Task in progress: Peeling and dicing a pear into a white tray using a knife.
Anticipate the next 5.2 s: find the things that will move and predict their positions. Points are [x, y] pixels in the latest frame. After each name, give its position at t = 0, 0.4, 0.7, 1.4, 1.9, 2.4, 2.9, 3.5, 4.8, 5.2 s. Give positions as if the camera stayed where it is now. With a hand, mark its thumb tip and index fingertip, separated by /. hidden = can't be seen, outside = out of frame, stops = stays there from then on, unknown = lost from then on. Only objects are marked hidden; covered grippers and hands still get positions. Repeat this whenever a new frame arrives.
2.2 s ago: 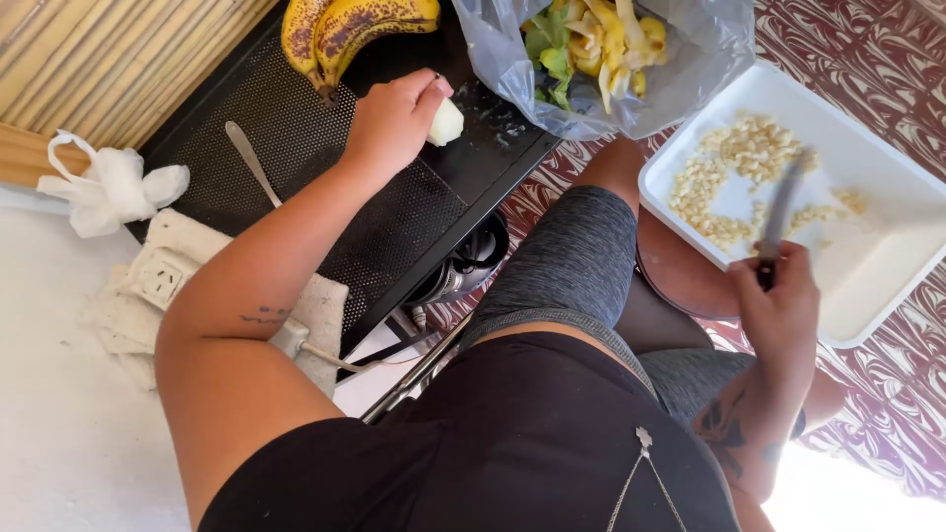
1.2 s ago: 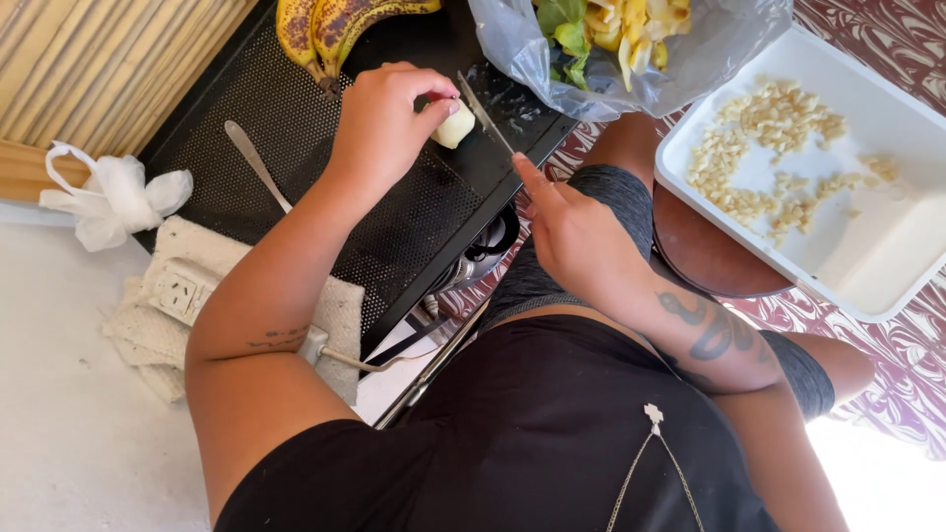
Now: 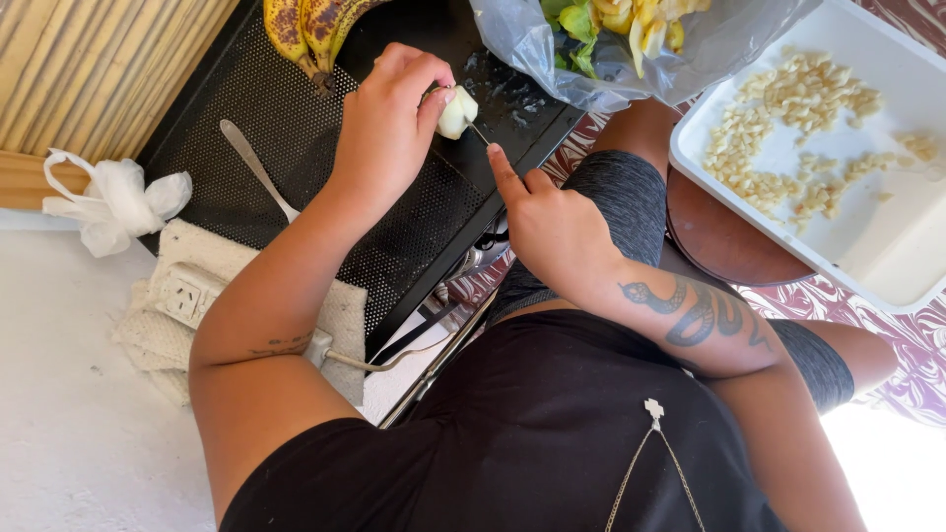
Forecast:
black-handled knife: [479, 134] [481, 125] [497, 114] [491, 116] [483, 123] [476, 128] [479, 127] [479, 125] [472, 130] [478, 122]
left hand: [444, 92]/[445, 91] [443, 89]/[435, 88] [443, 96]/[433, 98] [450, 129]/[456, 86] [450, 124]/[440, 116] [452, 124]/[430, 115] [457, 128]/[429, 115] [461, 127]/[438, 114] [461, 148]/[461, 99] [467, 130]/[463, 104]
right hand: [533, 208]/[496, 149] [529, 196]/[499, 138] [538, 196]/[522, 133] [542, 200]/[516, 137] [540, 208]/[507, 146] [520, 200]/[493, 142] [522, 193]/[497, 136] [513, 197]/[494, 138] [530, 217]/[498, 156] [538, 208]/[502, 148]

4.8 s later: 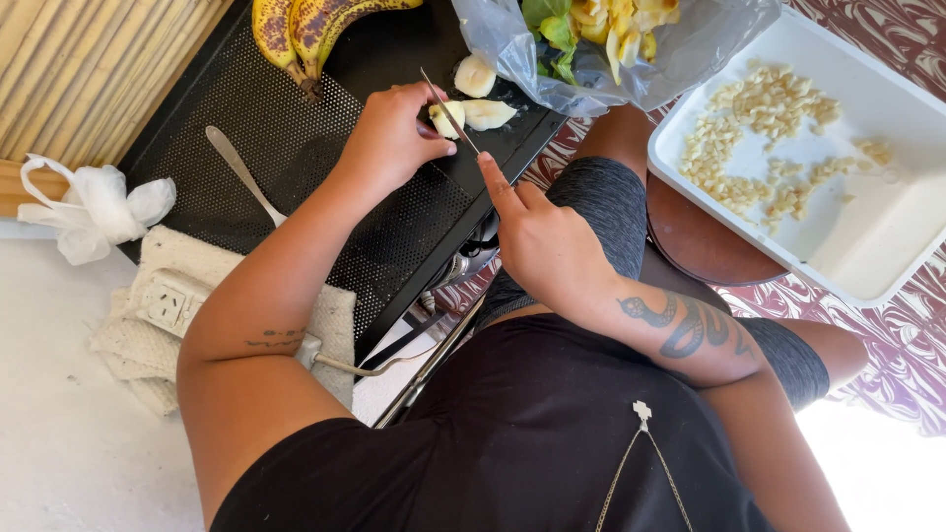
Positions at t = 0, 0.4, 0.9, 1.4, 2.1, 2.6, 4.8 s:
black-handled knife: [463, 134] [468, 126] [469, 128] [472, 128] [476, 129] [468, 129] [838, 217]
peeled pear with core: [445, 118] [448, 113] [450, 112] [449, 116] [444, 120] [438, 114] outside
left hand: [451, 153]/[450, 106] [457, 136]/[452, 110] [459, 133]/[443, 115] [452, 141]/[428, 115] [441, 141]/[433, 128] [443, 135]/[422, 128] [687, 23]/[686, 19]
right hand: [520, 218]/[488, 159] [527, 209]/[492, 152] [523, 202]/[488, 148] [519, 194]/[488, 141] [527, 192]/[497, 140] [521, 210]/[490, 152] [821, 274]/[852, 226]

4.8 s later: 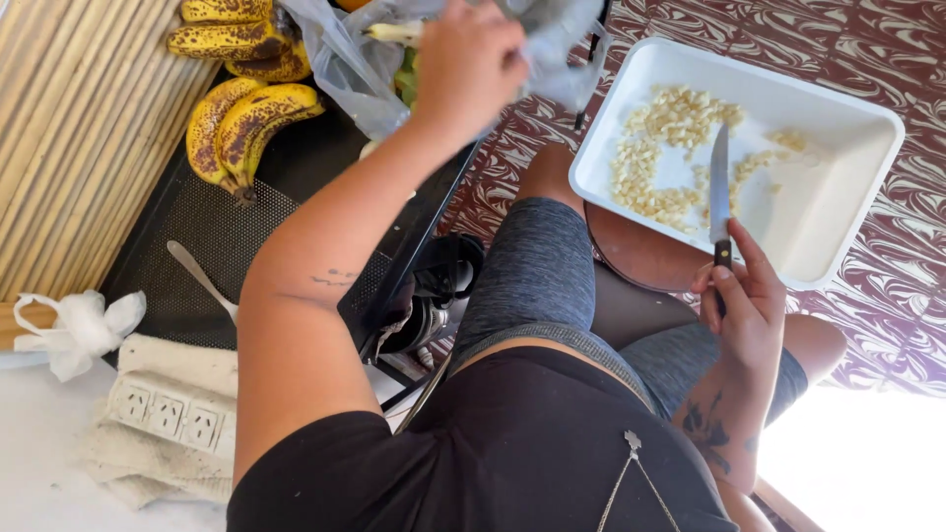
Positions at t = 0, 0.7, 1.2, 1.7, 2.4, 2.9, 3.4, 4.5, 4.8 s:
black-handled knife: [720, 214] outside [792, 183] [808, 197] [765, 202] [852, 183] hidden [661, 143] [642, 152]
thin pear slice: hidden hidden [362, 187] [375, 171] [334, 180] [530, 188] [563, 194] [616, 115] [622, 132]
right hand: [721, 268]/[734, 219] [898, 235]/[938, 177] [783, 215]/[798, 205] [768, 226]/[775, 210] [732, 230]/[740, 218] [823, 218]/[854, 198] outside [668, 189]/[681, 176] [644, 188]/[656, 177]

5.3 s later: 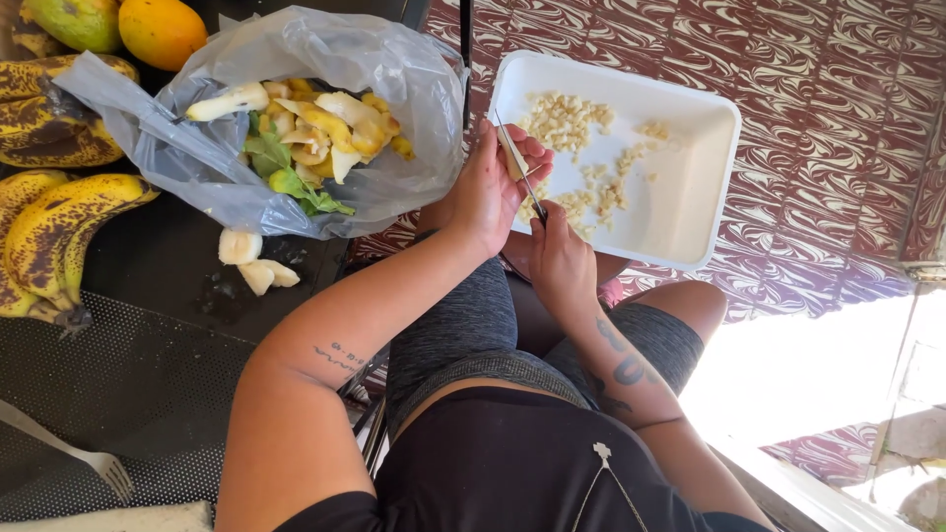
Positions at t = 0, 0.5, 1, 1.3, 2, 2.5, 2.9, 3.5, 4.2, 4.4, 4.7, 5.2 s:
black-handled knife: [525, 180] [519, 181] [551, 165] [616, 182] [626, 158] [620, 165] [632, 164] [622, 165] [640, 166] stops
thin pear slice: [513, 157] [508, 159] [548, 146] [574, 152] [628, 166] [625, 173] [624, 177] [624, 175] [632, 174] stops
left hand: [479, 123]/[517, 135] [481, 126]/[514, 138] [561, 141]/[567, 151] [600, 142]/[603, 166] [630, 176]/[621, 172] [633, 182]/[628, 175] [628, 182]/[624, 176] [632, 185]/[630, 176] [635, 177]/[629, 168] stops
right hand: [534, 222]/[541, 207] [526, 219]/[530, 213] [558, 212]/[537, 214] [615, 216]/[596, 206] [632, 167]/[613, 194] [627, 170]/[611, 201] [644, 166]/[627, 204] [625, 174]/[614, 208] [650, 169]/[630, 208] [645, 169]/[626, 209] [659, 169]/[625, 205] [638, 173]/[619, 189]

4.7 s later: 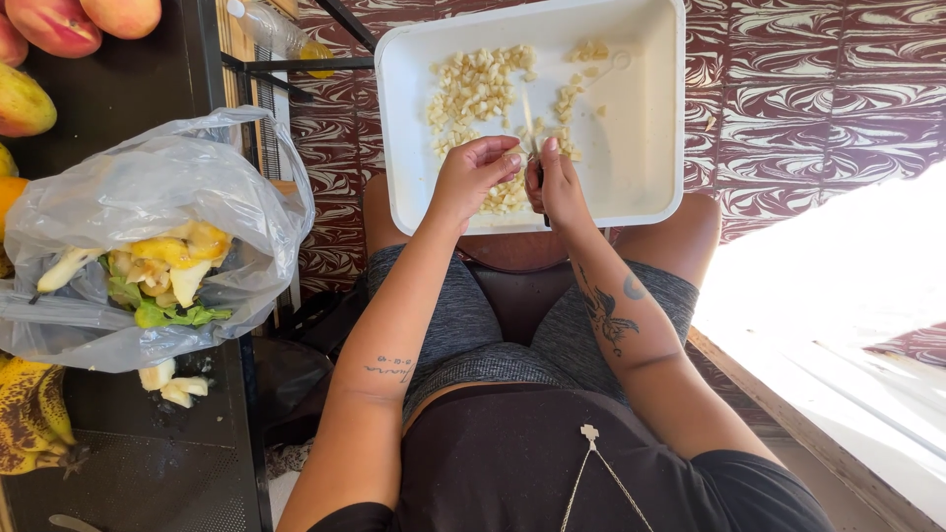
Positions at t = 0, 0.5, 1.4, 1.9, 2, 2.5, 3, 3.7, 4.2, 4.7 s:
black-handled knife: [532, 140] [531, 138] [526, 138] [529, 135] [529, 144] [564, 178] [566, 157] [580, 145] [548, 143] [500, 152]
peeled pear wedge: [174, 395] [174, 395] [174, 395] [174, 395] [174, 395] [174, 395] [177, 389] [118, 433] [429, 192] [483, 140]
left hand: [520, 158]/[515, 139] [523, 159]/[519, 139] [525, 155]/[522, 143] [514, 148]/[514, 140] [508, 146]/[508, 137] [391, 278]/[381, 260] [162, 420]/[136, 411] [116, 441]/[69, 459] [410, 196]/[426, 186] [476, 126]/[483, 121]
right hand: [551, 137]/[531, 187] [528, 150]/[519, 170] [534, 149]/[520, 185] [539, 140]/[528, 186] [542, 136]/[530, 184] [569, 137]/[554, 173] [574, 134]/[563, 171] [587, 131]/[577, 165] [542, 156]/[532, 155] [512, 176]/[513, 179]

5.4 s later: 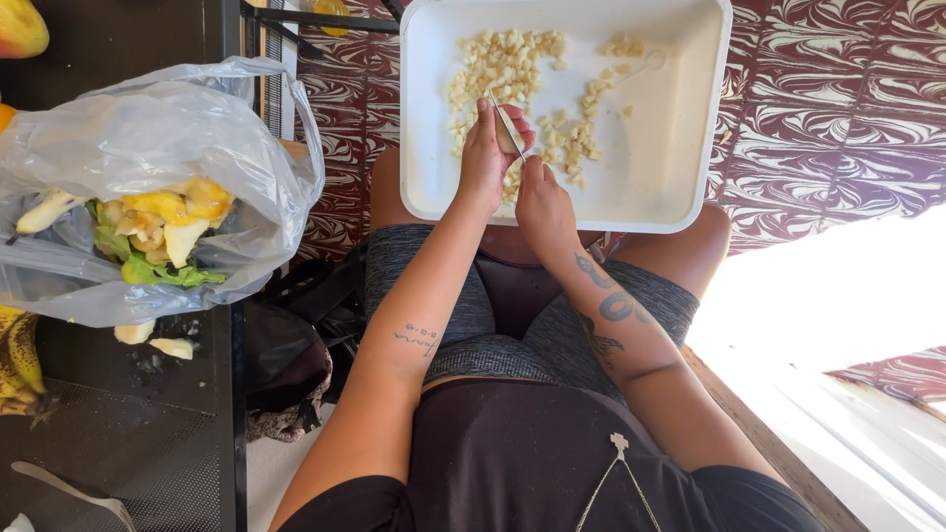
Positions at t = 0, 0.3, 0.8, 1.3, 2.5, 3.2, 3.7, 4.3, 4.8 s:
black-handled knife: [517, 146] [516, 144] [511, 151] [514, 145] [564, 129] [546, 146] [581, 132] [554, 131] [565, 138]
peeled pear wedge: [507, 133] [509, 135] [510, 130] [508, 131] [515, 157] [515, 156] [515, 155] [534, 148] [537, 146]
left hand: [480, 100]/[518, 113] [476, 98]/[518, 111] [462, 98]/[513, 106] [464, 96]/[514, 105] [509, 107]/[528, 139] [526, 131]/[514, 157] [527, 158]/[523, 143] [549, 157]/[545, 135] [549, 150]/[546, 128]
right hand: [523, 176]/[529, 170] [522, 175]/[527, 171] [519, 181]/[524, 175] [523, 178]/[528, 173] [541, 155]/[543, 153] [529, 162]/[532, 167] [580, 135]/[563, 142] [554, 139]/[551, 179] [565, 134]/[559, 185]

